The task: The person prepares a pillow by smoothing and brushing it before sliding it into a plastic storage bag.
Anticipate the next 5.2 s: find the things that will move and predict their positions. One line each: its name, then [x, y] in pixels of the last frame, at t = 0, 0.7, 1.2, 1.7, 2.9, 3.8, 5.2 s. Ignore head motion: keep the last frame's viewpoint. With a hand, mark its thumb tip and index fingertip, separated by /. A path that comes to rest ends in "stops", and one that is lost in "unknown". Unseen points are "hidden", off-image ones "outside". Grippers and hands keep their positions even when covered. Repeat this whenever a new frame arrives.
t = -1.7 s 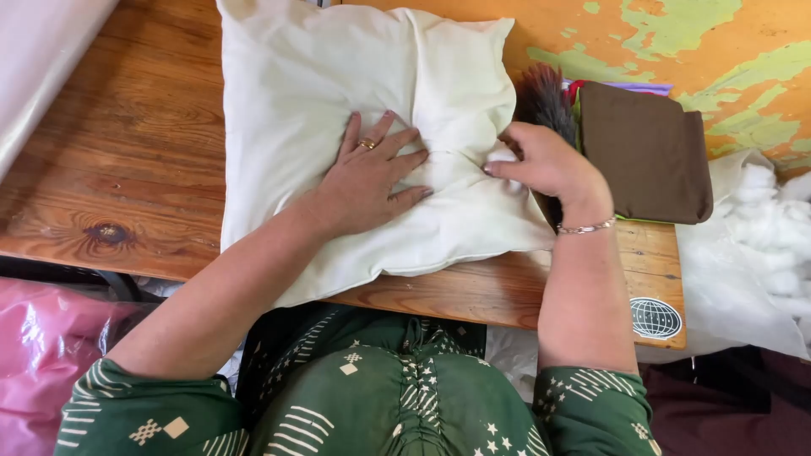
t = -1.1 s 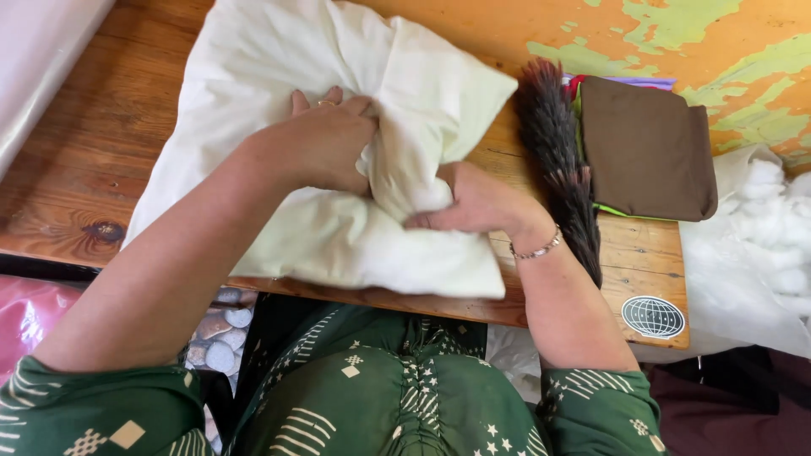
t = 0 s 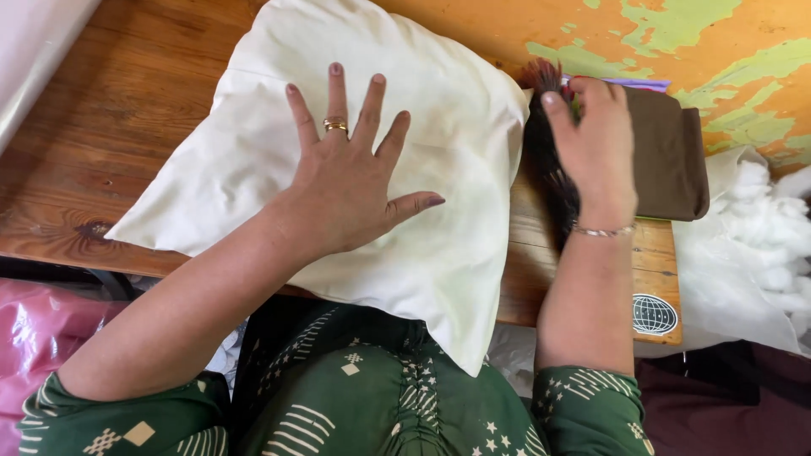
white pillow: [355, 171] [359, 142] [382, 169] [392, 166] [433, 203] [402, 217] [408, 161]
dark feather duster: [549, 158] [615, 127] [579, 136] [444, 97] [543, 62] [466, 110] [577, 172]
left hand: [442, 199]/[406, 114] [478, 292]/[480, 205] [435, 182]/[391, 105] [423, 187]/[378, 118] [427, 249]/[378, 249] [424, 126]/[392, 76] [356, 81]/[322, 31]
right hand: [551, 98]/[570, 89] [622, 221]/[640, 193] [614, 190]/[613, 164] [523, 152]/[509, 129] [582, 114]/[608, 90] [557, 213]/[537, 165] [575, 237]/[584, 210]

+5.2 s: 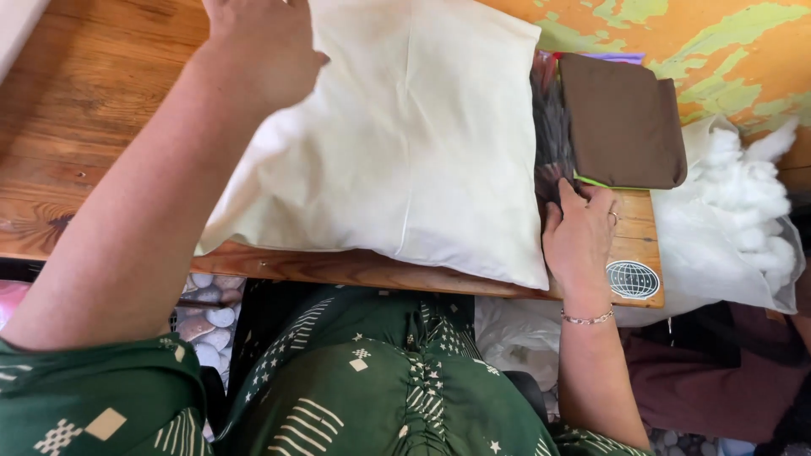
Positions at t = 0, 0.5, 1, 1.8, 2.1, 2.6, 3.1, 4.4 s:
white pillow: [387, 139] [379, 139] [380, 134] [408, 144] [444, 178] [441, 176] [438, 178] [454, 159]
dark feather duster: [554, 146] [554, 171] [554, 171] [554, 171] [554, 171] hidden hidden hidden
left hand: [328, 58]/[290, 8] [432, 177]/[420, 126] [445, 164]/[425, 112] [413, 133]/[367, 60] [475, 195]/[451, 132] [449, 168]/[425, 110] [447, 174]/[421, 116] [429, 177]/[398, 116]
right hand: [555, 209]/[562, 182] [436, 234]/[457, 179] [472, 195]/[471, 187] [557, 165]/[541, 148] [587, 212]/[619, 181] [469, 140]/[494, 101] [464, 150]/[488, 116] [481, 228]/[495, 177]

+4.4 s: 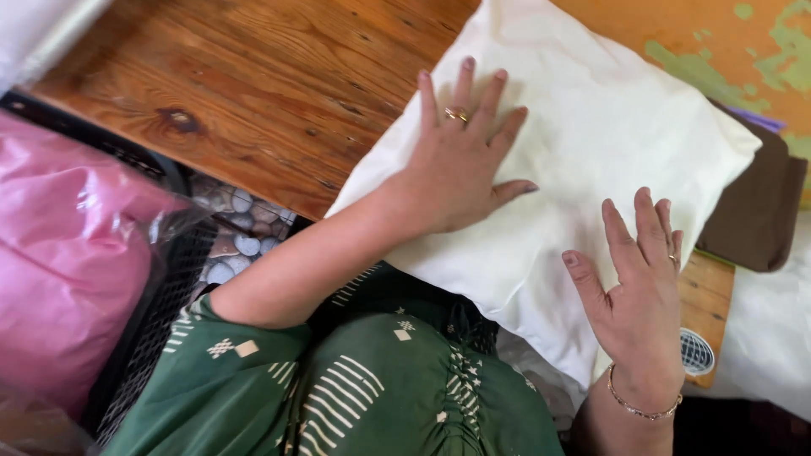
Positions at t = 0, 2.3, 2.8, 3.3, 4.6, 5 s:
clear plastic zip bag: hidden outside outside outside [247, 10] outside
left hand: [537, 185]/[523, 111] outside unknown

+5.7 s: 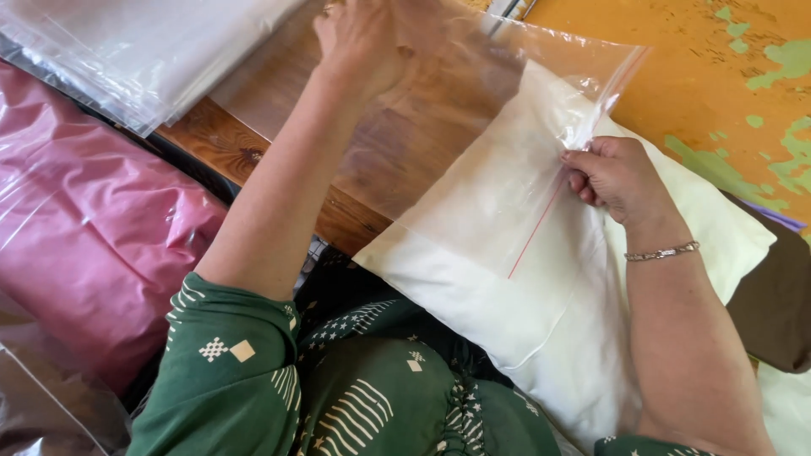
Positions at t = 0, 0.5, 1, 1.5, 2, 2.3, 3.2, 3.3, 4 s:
white pillow: [564, 247] [564, 247] [564, 247] [564, 247] [572, 240] [551, 267] [776, 334] [696, 329] [614, 308]
clear plastic zip bag: [424, 120] [412, 110] [410, 99] [402, 88] [380, 93] [377, 97] [448, 160] [440, 152] [409, 129]
left hand: [415, 56]/[380, 5] [554, 182]/[534, 169] [531, 155]/[537, 154] [502, 109]/[496, 94] [487, 152]/[498, 159] [493, 112]/[495, 107] [557, 264]/[575, 248] [556, 261]/[573, 240] [492, 194]/[569, 167]
right hand: [563, 155]/[573, 169] [562, 153]/[568, 181] [570, 154]/[571, 183] [647, 122]/[659, 119] [566, 213]/[584, 215] [477, 322]/[531, 249] [716, 333]/[767, 303] [701, 334]/[736, 305] [586, 299]/[559, 283]

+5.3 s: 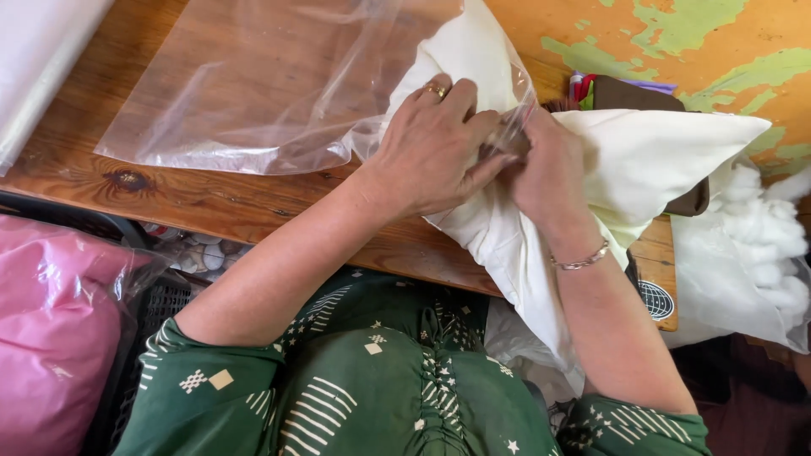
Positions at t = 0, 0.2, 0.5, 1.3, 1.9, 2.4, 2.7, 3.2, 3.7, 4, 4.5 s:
white pillow: [532, 171] [533, 162] [517, 154] [489, 136] [473, 137] [519, 126] [509, 120] [491, 114] [504, 165] [481, 158] [478, 175]
clear plastic zip bag: [310, 89] [312, 90] [302, 91] [327, 87] [358, 92] [411, 65] [418, 53] [384, 68] [399, 112] [373, 116] [362, 113]
left hand: [512, 159]/[487, 130] [464, 179]/[451, 154] [450, 167]/[445, 150] [539, 176]/[528, 137] [553, 158]/[542, 170] [479, 176]/[460, 103] [414, 165]/[410, 137] [527, 166]/[508, 154] [641, 157]/[619, 85] [584, 154]/[563, 116] [539, 157]/[530, 127]
right hand: [510, 149]/[502, 129] [509, 178]/[551, 97] [573, 203]/[624, 187] [551, 201]/[543, 213] [534, 223]/[535, 227] [567, 185]/[591, 169] [557, 173]/[579, 156] [533, 163]/[551, 153] [599, 240]/[590, 234] [544, 222]/[555, 201] [586, 261]/[615, 181]

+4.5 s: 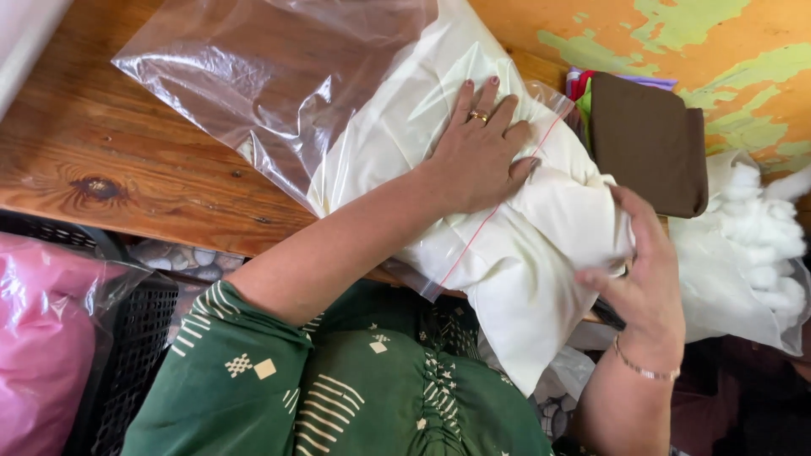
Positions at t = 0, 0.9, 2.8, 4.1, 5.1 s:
white pillow: [469, 184] [387, 109] [343, 92] [328, 117] [283, 107]
clear plastic zip bag: [348, 114] [316, 104] [363, 116] [351, 117] [311, 111]
left hand: [534, 161]/[525, 129] [629, 161]/[594, 109] [522, 176]/[511, 94] [479, 56]/[430, 16] [493, 93]/[476, 58]
right hand: [580, 275]/[612, 188] [510, 231]/[548, 161] [515, 185]/[508, 122] [462, 149]/[467, 110] [417, 114]/[434, 50]

